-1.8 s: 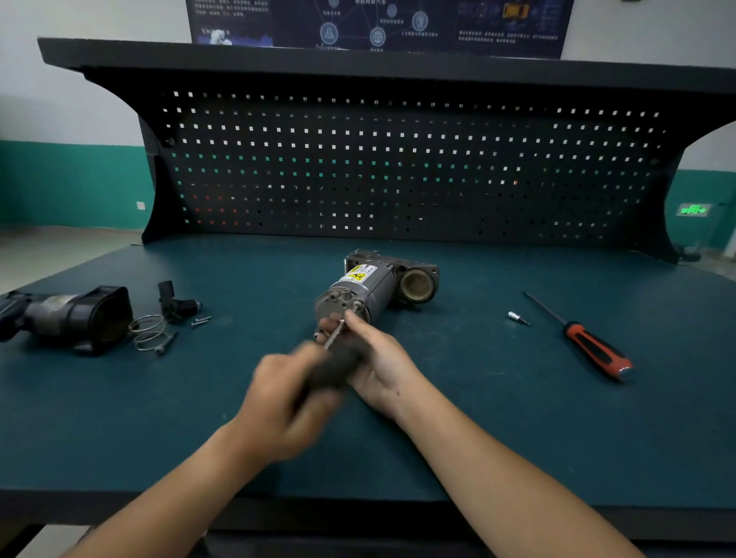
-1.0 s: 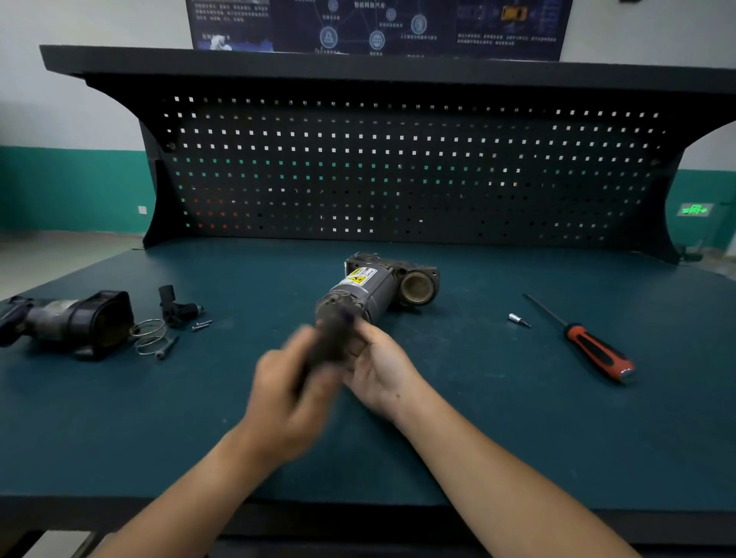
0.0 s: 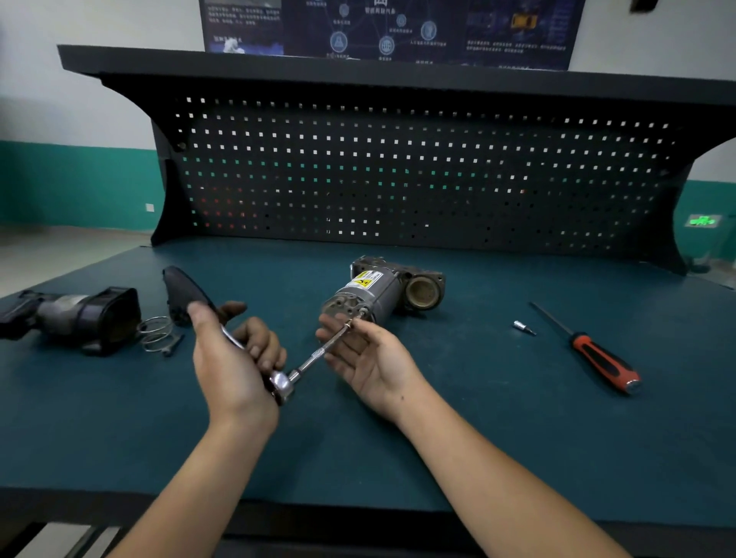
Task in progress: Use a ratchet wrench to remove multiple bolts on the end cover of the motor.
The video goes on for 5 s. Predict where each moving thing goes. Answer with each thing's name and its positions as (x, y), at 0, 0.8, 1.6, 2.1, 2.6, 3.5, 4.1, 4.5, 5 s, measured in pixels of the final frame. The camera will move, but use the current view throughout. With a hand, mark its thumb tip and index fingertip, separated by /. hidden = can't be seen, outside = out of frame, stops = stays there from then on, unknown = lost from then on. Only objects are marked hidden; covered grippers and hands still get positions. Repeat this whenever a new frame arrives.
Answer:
ratchet wrench with black handle and extension bar: (236, 343) (241, 358) (239, 355) (359, 402) (241, 349) (303, 354) (234, 345) (333, 386) (239, 342)
left hand: (193, 300)/(239, 313) (201, 321)/(252, 326) (197, 318)/(247, 325) (378, 403)/(378, 381) (209, 317)/(252, 332) (323, 332)/(331, 335) (195, 303)/(243, 322) (353, 377)/(361, 376) (205, 301)/(250, 322)

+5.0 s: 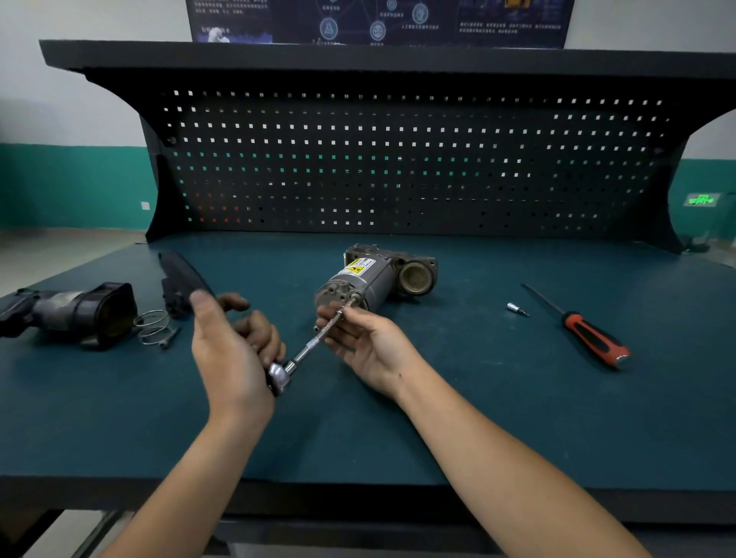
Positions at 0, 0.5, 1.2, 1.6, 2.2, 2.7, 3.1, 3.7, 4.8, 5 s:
ratchet wrench with black handle and extension bar: (230, 329) (235, 322) (261, 323) (224, 333) (231, 328) (325, 355) (222, 331) (319, 354) (250, 310) (343, 372)
left hand: (195, 289)/(240, 308) (208, 285)/(249, 301) (257, 308)/(280, 317) (188, 298)/(230, 316) (189, 285)/(233, 313) (338, 337)/(329, 338) (182, 291)/(227, 309) (333, 341)/(331, 342) (250, 286)/(275, 301) (368, 366)/(359, 356)

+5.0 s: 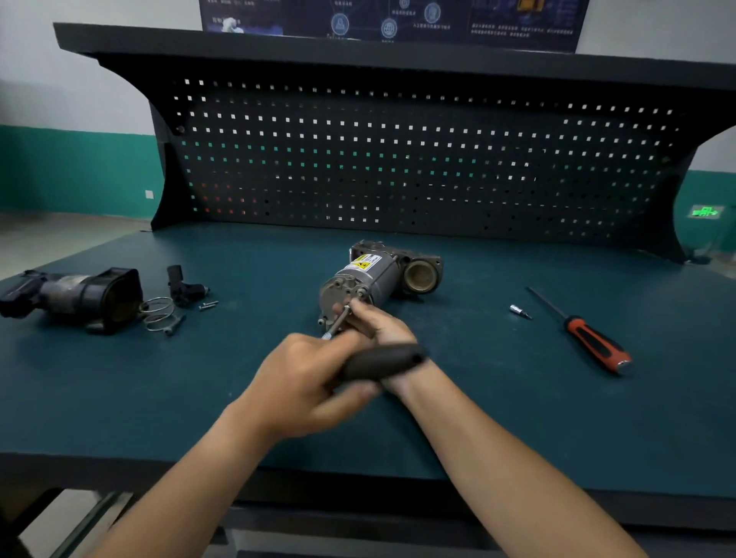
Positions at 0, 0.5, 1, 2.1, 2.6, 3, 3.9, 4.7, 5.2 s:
ratchet wrench with black handle and extension bar: (351, 365) (232, 333) (279, 314) (230, 319) (332, 341) (231, 327) (239, 318) (236, 309) (329, 338)
left hand: (376, 359)/(367, 349) (189, 299)/(239, 311) (281, 297)/(296, 305) (193, 279)/(239, 294) (363, 343)/(368, 335) (193, 294)/(239, 304) (213, 293)/(245, 286) (215, 293)/(249, 291) (317, 325)/(347, 316)

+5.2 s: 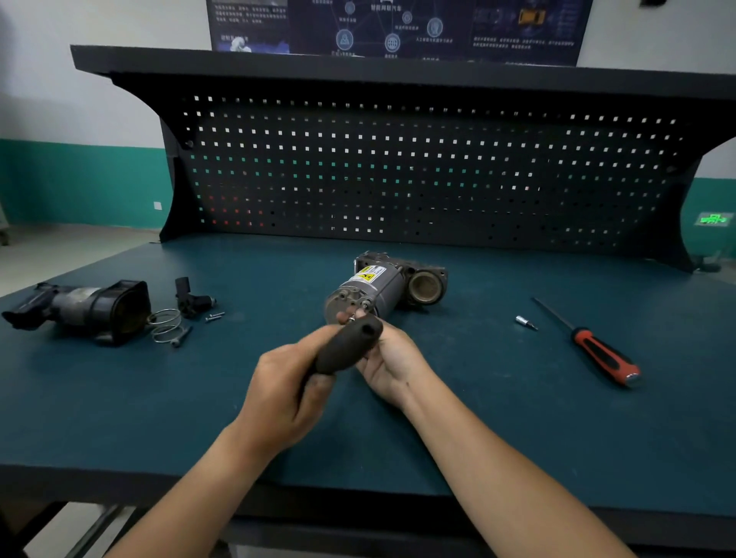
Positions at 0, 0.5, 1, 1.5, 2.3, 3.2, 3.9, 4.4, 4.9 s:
ratchet wrench with black handle and extension bar: (333, 352) (245, 325) (321, 334) (244, 314) (268, 304) (284, 311) (247, 310) (285, 313) (340, 347)
left hand: (322, 339)/(352, 330) (221, 305)/(254, 292) (312, 327)/(335, 317) (229, 305)/(261, 301) (265, 300)/(291, 295) (277, 303)/(302, 287) (230, 300)/(261, 285) (275, 308)/(297, 288) (335, 338)/(345, 307)

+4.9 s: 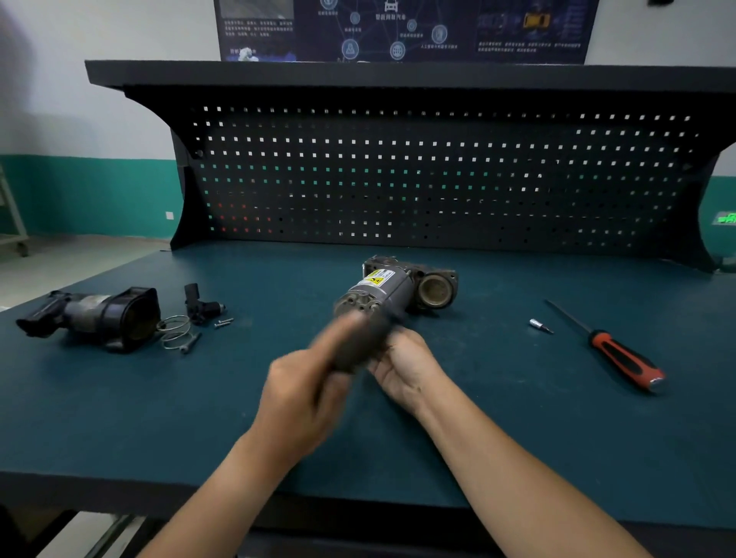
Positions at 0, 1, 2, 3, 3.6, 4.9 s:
ratchet wrench with black handle and extension bar: (348, 351) (290, 306) (248, 307) (253, 315) (255, 304) (309, 326)
left hand: (343, 342)/(354, 310) (283, 308)/(307, 279) (223, 282)/(258, 276) (234, 302)/(266, 287) (233, 289)/(268, 282) (309, 322)/(329, 308)

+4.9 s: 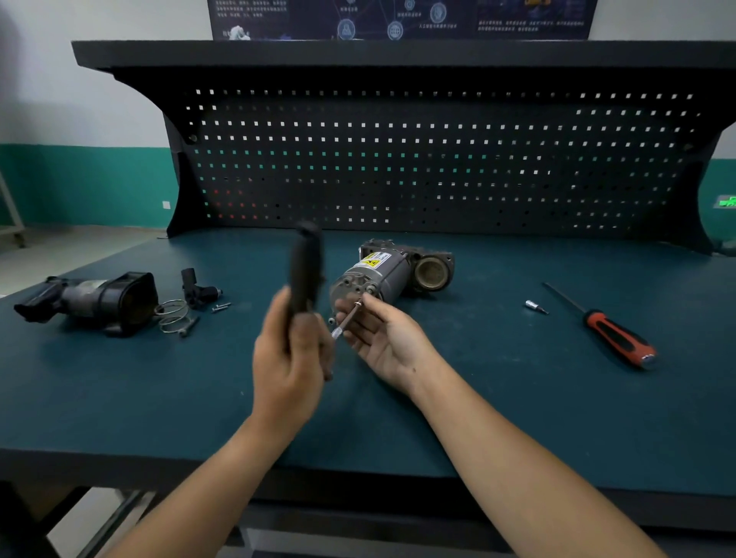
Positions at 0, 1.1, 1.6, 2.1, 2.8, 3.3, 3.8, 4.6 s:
ratchet wrench with black handle and extension bar: (302, 304) (239, 295) (329, 321) (254, 286) (282, 290) (242, 293) (328, 319) (275, 290)
left hand: (302, 299)/(322, 286) (216, 272)/(251, 265) (320, 313)/(342, 293) (239, 274)/(275, 266) (282, 289)/(300, 273) (217, 273)/(249, 265) (326, 321)/(357, 303) (269, 287)/(301, 285)

